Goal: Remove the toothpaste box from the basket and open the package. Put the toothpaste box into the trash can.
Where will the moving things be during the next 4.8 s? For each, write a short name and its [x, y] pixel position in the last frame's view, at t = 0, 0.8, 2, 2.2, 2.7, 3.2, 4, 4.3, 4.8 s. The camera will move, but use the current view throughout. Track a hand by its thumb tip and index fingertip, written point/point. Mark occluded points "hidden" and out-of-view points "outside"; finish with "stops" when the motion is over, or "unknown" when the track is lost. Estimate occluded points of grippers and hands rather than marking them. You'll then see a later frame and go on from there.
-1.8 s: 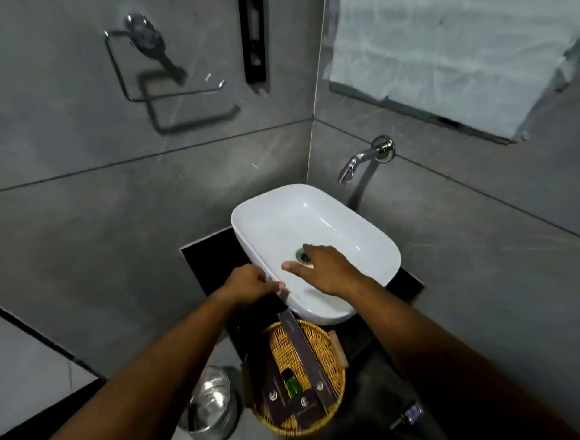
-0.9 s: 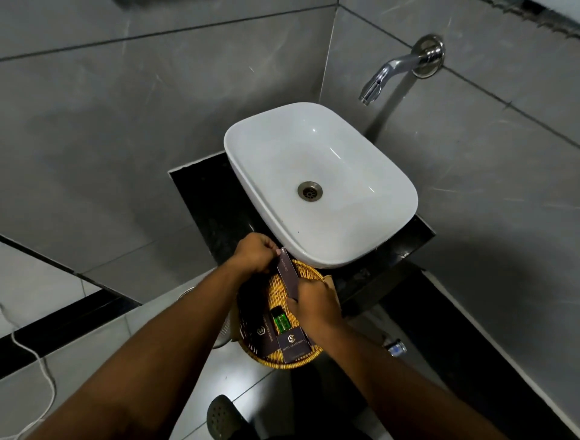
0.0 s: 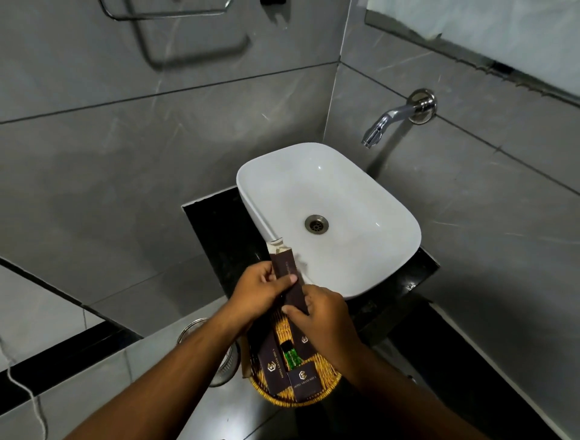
long dark brown toothpaste box: [293, 297] [292, 300] [274, 218] [283, 216] [291, 208] [236, 170] [273, 239] [252, 243] [203, 287]
small red and blue toothpaste tube: hidden hidden hidden [310, 275] [303, 276] [305, 266] [293, 276] [314, 301] [301, 318]
white toothbrush: hidden hidden hidden hidden hidden [291, 245] [274, 310] [321, 324] [298, 327]
left hand: [294, 277]/[295, 274] [302, 276]/[307, 270] [246, 183]/[232, 170] [271, 175]/[258, 148] [288, 168]/[285, 131] [205, 126]/[194, 85] [272, 266]/[275, 260] [258, 255]/[256, 250] [211, 298]/[207, 297]
right hand: [284, 305]/[295, 299] [290, 237]/[288, 237] [318, 257]/[302, 258] [317, 258]/[294, 262] [323, 247]/[294, 266] [308, 246]/[305, 266] [286, 248]/[293, 254] [303, 273]/[303, 269] [285, 295]/[279, 295]

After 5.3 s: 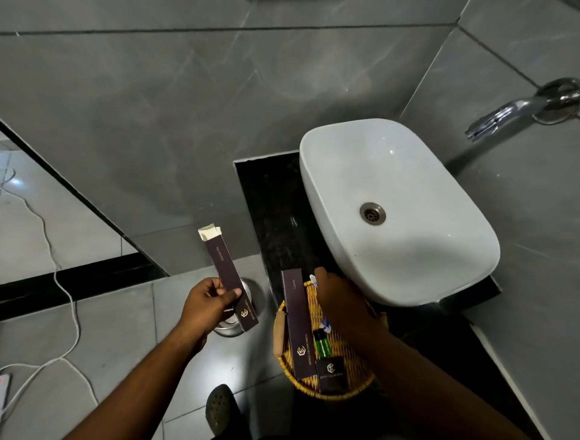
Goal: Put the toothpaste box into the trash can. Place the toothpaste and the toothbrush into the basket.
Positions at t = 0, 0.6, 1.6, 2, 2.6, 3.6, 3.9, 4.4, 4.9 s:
long dark brown toothpaste box: [229, 279] [216, 285] [249, 322] stops
small red and blue toothpaste tube: [326, 324] [326, 324] [335, 333] [339, 322] [316, 321] [313, 312] [318, 313] [334, 315] [368, 331]
white toothbrush: [315, 285] [316, 281] [333, 291] [354, 315] [350, 334] [346, 338] [347, 338] [354, 355] [352, 351]
left hand: [237, 294]/[228, 294] [221, 300]/[216, 298] [334, 340]/[326, 317] [338, 337]/[337, 343] [320, 333]/[317, 339] [316, 322]/[313, 329] [321, 322]/[320, 329] [336, 324]/[329, 330] [359, 344]/[352, 326]
right hand: [318, 284]/[323, 285] [316, 285]/[318, 282] [323, 290]/[330, 281] [333, 280]/[347, 292] [339, 316]/[344, 317] [347, 319]/[346, 317] [348, 324]/[347, 319] [341, 303]/[342, 321] [368, 317]/[376, 329]

